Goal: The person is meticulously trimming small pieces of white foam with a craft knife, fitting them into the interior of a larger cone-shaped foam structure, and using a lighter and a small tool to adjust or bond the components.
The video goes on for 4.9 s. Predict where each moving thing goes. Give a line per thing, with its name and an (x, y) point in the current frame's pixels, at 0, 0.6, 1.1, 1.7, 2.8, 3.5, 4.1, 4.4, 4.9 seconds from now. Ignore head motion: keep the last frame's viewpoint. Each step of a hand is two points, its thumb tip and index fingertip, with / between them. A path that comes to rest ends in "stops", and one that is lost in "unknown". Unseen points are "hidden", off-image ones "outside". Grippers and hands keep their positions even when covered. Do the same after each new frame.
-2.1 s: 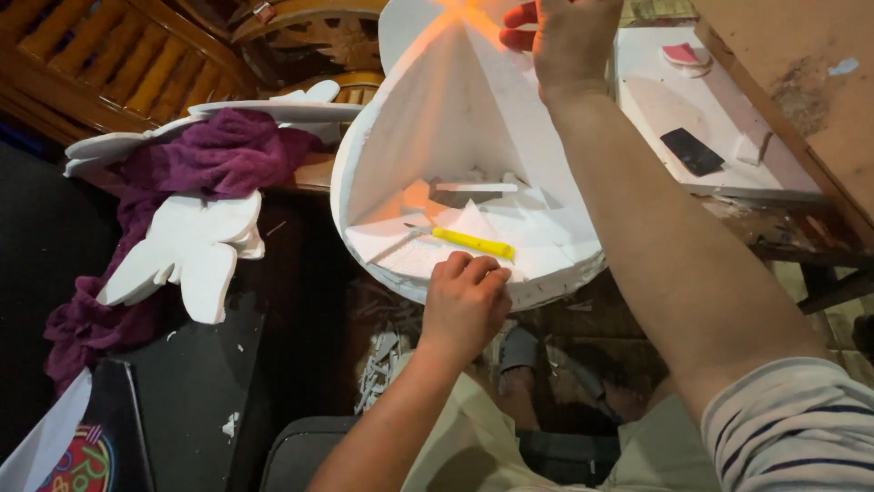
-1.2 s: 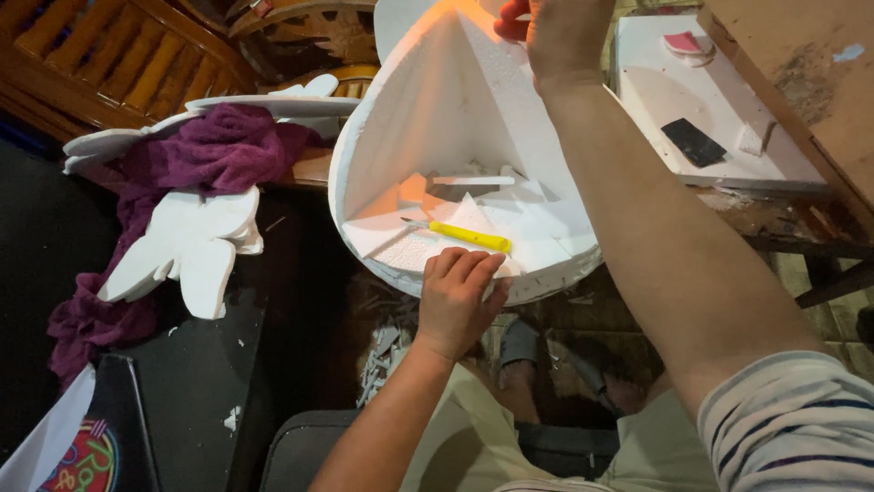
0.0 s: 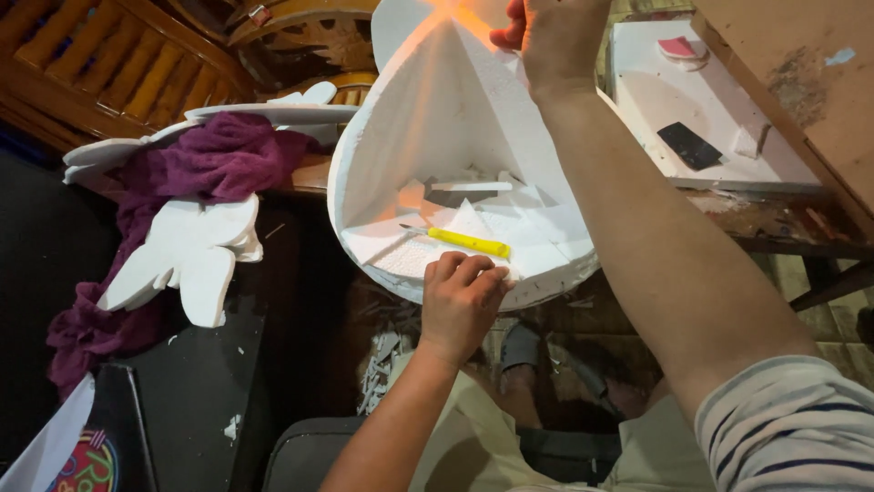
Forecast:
translucent hot glue stick: hidden hidden (613, 68) (619, 270) (563, 309) (578, 300) (593, 297) (591, 295) (604, 289)
small white foam triangle: hidden hidden hidden (450, 284) (468, 291) (483, 301) (494, 303) (498, 297) (508, 270)
left hand: (512, 279)/(503, 273) (511, 279)/(503, 274) (505, 287)/(503, 265) (450, 289)/(446, 281) (470, 300)/(457, 284) (487, 313)/(474, 295) (495, 315)/(484, 297) (496, 308)/(485, 295) (505, 282)/(496, 275)
right hand: outside (521, 1)/outside (669, 7)/(644, 14) (609, 263)/(621, 254) (556, 306)/(552, 303) (563, 298)/(562, 291) (573, 293)/(573, 287) (573, 290)/(575, 285) (585, 284)/(586, 279)

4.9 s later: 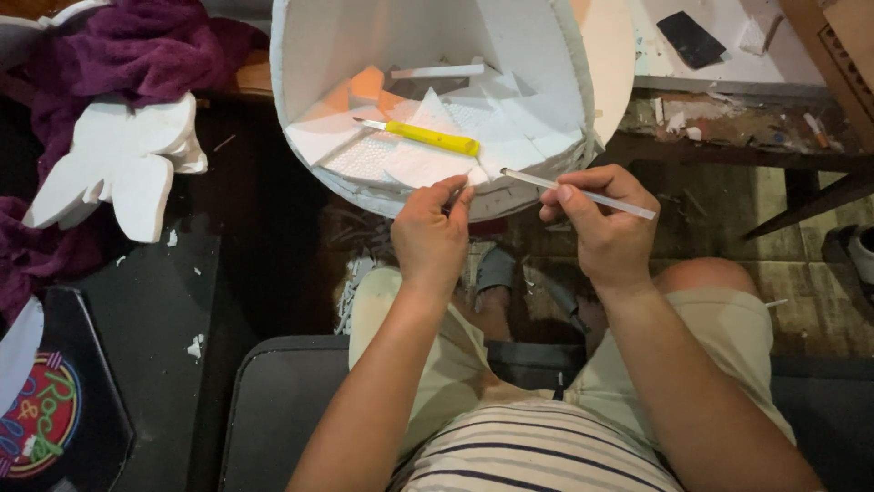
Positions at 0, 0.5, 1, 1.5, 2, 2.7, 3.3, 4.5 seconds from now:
translucent hot glue stick: (578, 193) (572, 193) (567, 194) (565, 193) (560, 193) (557, 199) (540, 215) (497, 210)
small white foam triangle: (475, 176) (481, 177) (481, 180) (476, 192) (477, 191) (471, 189) (466, 188) (449, 178)
left hand: (472, 190)/(462, 182) (473, 185)/(465, 180) (475, 189)/(467, 186) (465, 204)/(463, 191) (467, 202)/(464, 189) (461, 199)/(458, 185) (457, 198)/(453, 187) (442, 189)/(433, 184)
right hand: (558, 186)/(559, 182) (556, 186)/(555, 183) (552, 187)/(554, 184) (555, 189)/(554, 181) (550, 190)/(549, 181) (544, 191)/(542, 194) (532, 212)/(522, 200) (487, 208)/(489, 208)

